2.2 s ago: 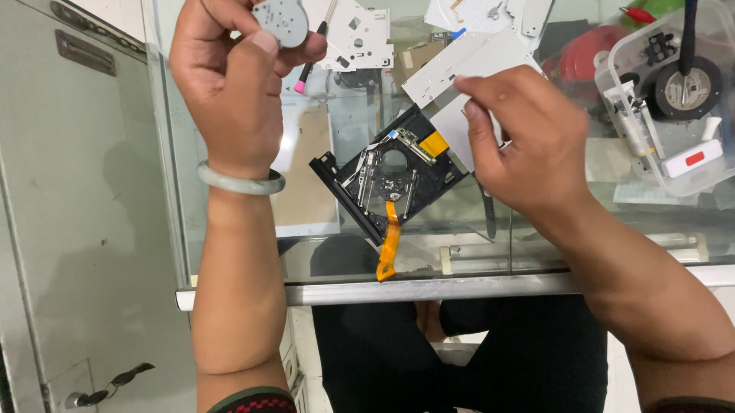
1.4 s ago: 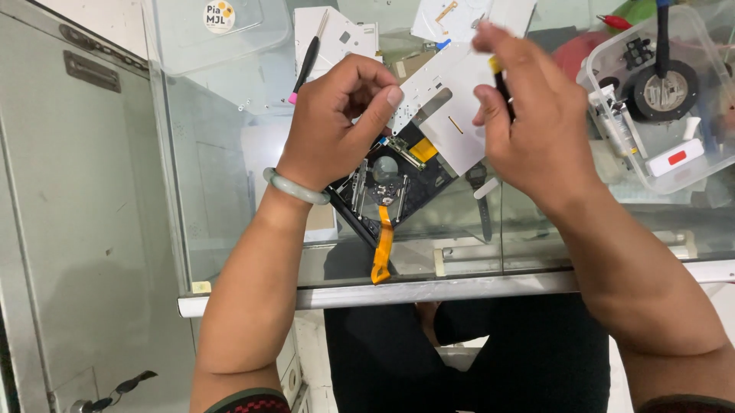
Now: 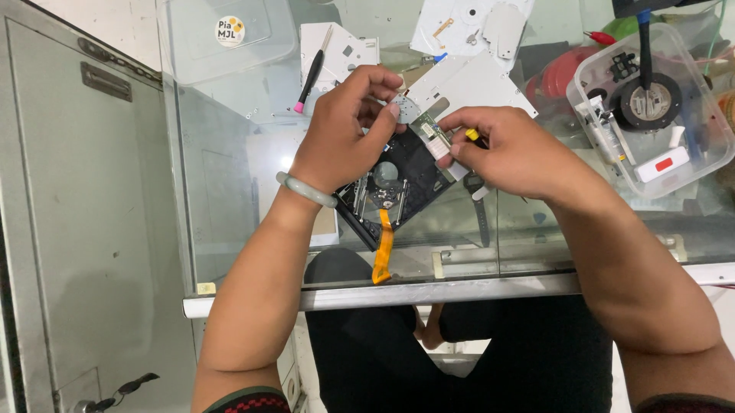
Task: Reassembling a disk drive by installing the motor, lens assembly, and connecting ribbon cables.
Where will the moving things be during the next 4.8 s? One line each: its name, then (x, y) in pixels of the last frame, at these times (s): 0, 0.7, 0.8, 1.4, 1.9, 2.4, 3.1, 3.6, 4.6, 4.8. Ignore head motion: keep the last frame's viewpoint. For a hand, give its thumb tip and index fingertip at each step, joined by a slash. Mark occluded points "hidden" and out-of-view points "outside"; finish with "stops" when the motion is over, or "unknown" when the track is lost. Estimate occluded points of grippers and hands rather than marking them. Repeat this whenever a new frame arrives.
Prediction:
small round spindle motor: (404, 109) (407, 111) (407, 113) (416, 108) (424, 118) (433, 117) (425, 113) (419, 103) (428, 115) (423, 109)
yellow-capped black screwdriver: (478, 139) (476, 138) (477, 138) (483, 124) (480, 128) (485, 132) hidden hidden hidden hidden
left hand: (394, 105)/(399, 89) (394, 108)/(399, 91) (396, 109)/(399, 92) (401, 111)/(406, 98) (414, 123)/(410, 116) (436, 141)/(434, 93) (433, 134)/(424, 93) (421, 123)/(414, 82) (430, 137)/(422, 98) (425, 128)/(414, 89)
right hand: (455, 144)/(437, 132) (457, 144)/(434, 133) (457, 145)/(436, 133) (453, 129)/(441, 119) (437, 131)/(436, 121) (439, 133)/(444, 106) (452, 126)/(433, 108) (452, 131)/(429, 117) (464, 110)/(436, 112) (459, 114)/(433, 120)

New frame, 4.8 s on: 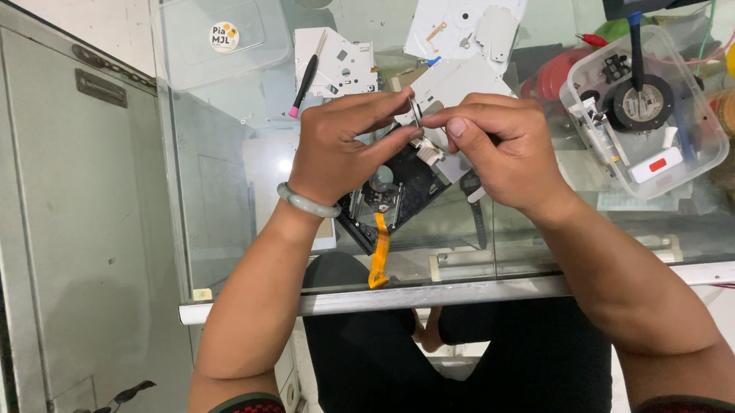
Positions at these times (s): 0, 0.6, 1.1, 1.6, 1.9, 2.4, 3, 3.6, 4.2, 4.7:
small round spindle motor: (416, 114) (416, 116) (410, 128) (417, 128) (422, 134) (419, 125) (418, 132) (419, 138) (420, 141) (429, 134)
left hand: (418, 132)/(406, 94) (418, 138)/(413, 95) (405, 145)/(422, 108) (417, 147)/(425, 108) (418, 153)/(426, 115) (418, 142)/(424, 107) (408, 145)/(428, 113) (413, 151)/(438, 119) (416, 156)/(439, 120) (427, 151)/(439, 116)
right hand: (451, 118)/(425, 124) (460, 114)/(436, 135) (451, 152)/(427, 122) (449, 142)/(436, 134) (449, 133)/(433, 119) (450, 127)/(434, 122) (436, 147)/(423, 114) (446, 148)/(426, 123) (441, 173)/(422, 130) (498, 113)/(458, 93)

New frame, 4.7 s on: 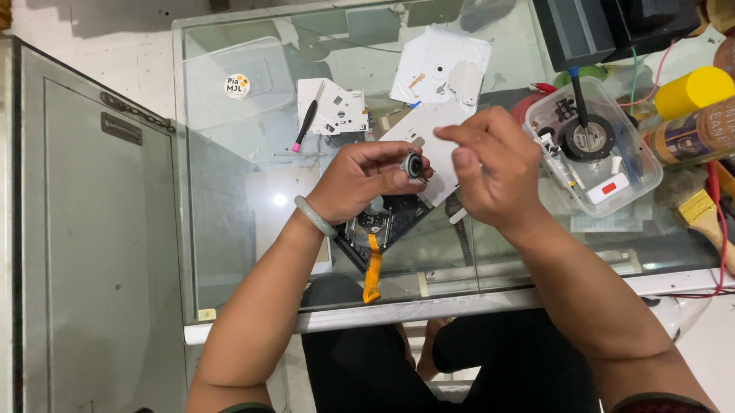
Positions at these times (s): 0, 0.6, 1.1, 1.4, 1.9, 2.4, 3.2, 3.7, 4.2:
small round spindle motor: (413, 165) (417, 155) (409, 146) (425, 174) (427, 161) (430, 156) (439, 166) (440, 170) (441, 172)
orange contact cleaner spray can: (695, 135) (695, 135) outside outside outside (488, 250) (479, 254) (481, 251) (480, 246)
left hand: (412, 179)/(421, 150) (416, 168)/(413, 135) (411, 159)/(407, 133) (429, 191)/(421, 161) (427, 178)/(429, 144) (423, 177)/(427, 133) (436, 185)/(439, 143) (437, 186)/(439, 151) (439, 186)/(442, 153)
right hand: (465, 147)/(434, 131) (458, 126)/(459, 103) (731, 83)/outside outside outside (456, 229)/(468, 157) (451, 239)/(447, 173) (448, 236)/(450, 171) (444, 234)/(449, 168)

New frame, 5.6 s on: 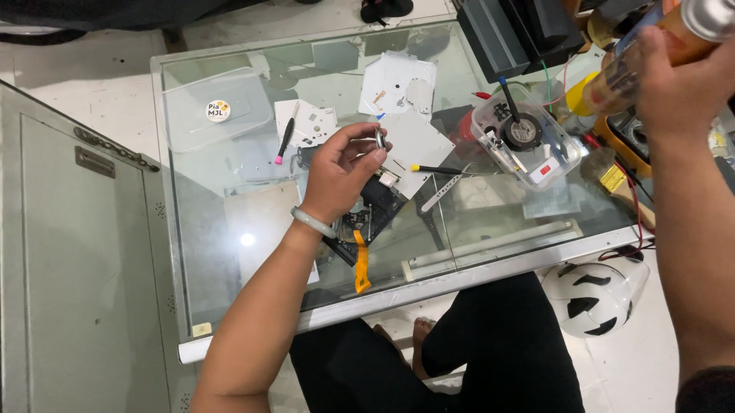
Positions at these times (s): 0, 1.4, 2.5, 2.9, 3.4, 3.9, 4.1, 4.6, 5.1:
small round spindle motor: (380, 139) (365, 133) (367, 129) (380, 144) (388, 148) (370, 135) (370, 137) stops
orange contact cleaner spray can: (657, 55) (617, 82) (605, 83) stops
small black pad: hidden hidden hidden hidden (503, 94) (382, 117) (375, 131) (370, 142) (376, 142)
left hand: (380, 153)/(378, 128) (366, 146)/(363, 125) (367, 142)/(361, 114) (384, 159)/(374, 126) (390, 163)/(382, 131) (372, 147)/(364, 117) (374, 150)/(365, 121) (373, 153)/(367, 125) (376, 156)/(368, 126)
right hand: (641, 29)/(696, 15) (610, 56)/(695, 25) (624, 206)/(627, 194) (496, 128)/(493, 123) (514, 93)/(513, 86) (384, 117)/(384, 109) (381, 125)/(380, 122) (377, 137)/(374, 140) (383, 133)/(376, 138)

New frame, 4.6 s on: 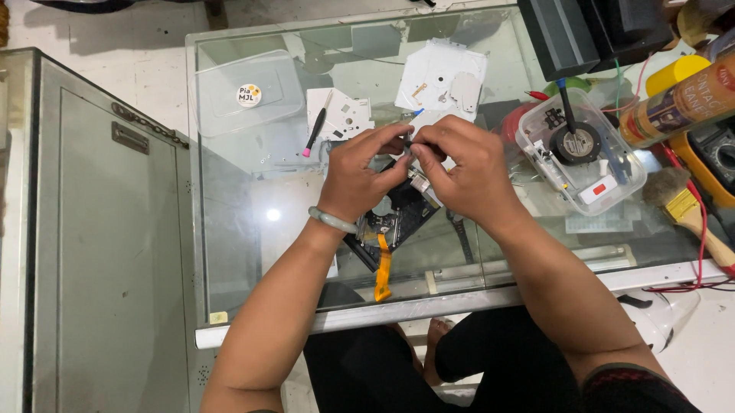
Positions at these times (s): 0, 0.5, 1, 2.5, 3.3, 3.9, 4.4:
small round spindle motor: (407, 143) (411, 141) (397, 137) (413, 140) (428, 139) (439, 138) hidden
black patterned cloth: hidden hidden hidden outside (434, 192) (435, 177) (435, 178)
left hand: (410, 154)/(407, 124) (413, 158)/(407, 125) (400, 147)/(391, 117) (407, 153)/(413, 120) (421, 163)/(418, 128) (414, 151)/(382, 82) (388, 155)/(406, 93)
right hand: (418, 139)/(413, 143) (424, 136)/(416, 142) (415, 149)/(413, 149) (734, 150)/outside (427, 145)/(425, 134) (455, 138)/(441, 121) (452, 139)/(450, 118)

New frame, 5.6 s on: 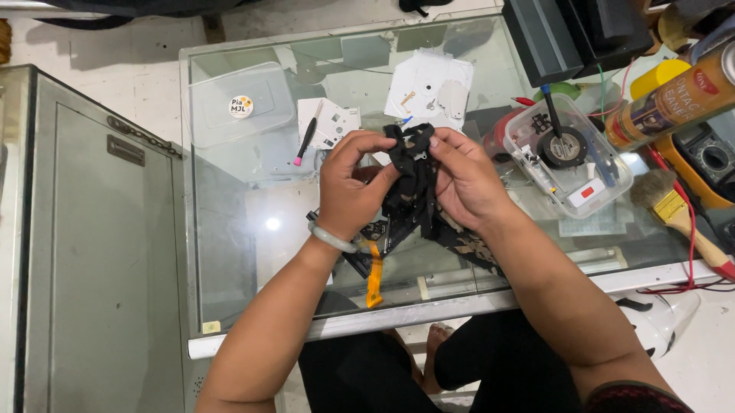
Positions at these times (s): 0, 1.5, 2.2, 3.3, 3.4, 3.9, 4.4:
small round spindle motor: (418, 151) (414, 152) hidden hidden hidden (402, 152) hidden
left hand: (402, 157)/(392, 141) (409, 163)/(397, 135) (389, 162)/(390, 145) (399, 164)/(385, 138) (396, 164)/(385, 141) (390, 158)/(372, 131) (396, 162)/(378, 136)
right hand: (434, 144)/(424, 138) (432, 129)/(424, 143) (420, 142)/(419, 147) (407, 168)/(414, 160) (407, 170)/(412, 159) (440, 150)/(426, 143) (410, 163)/(420, 149)

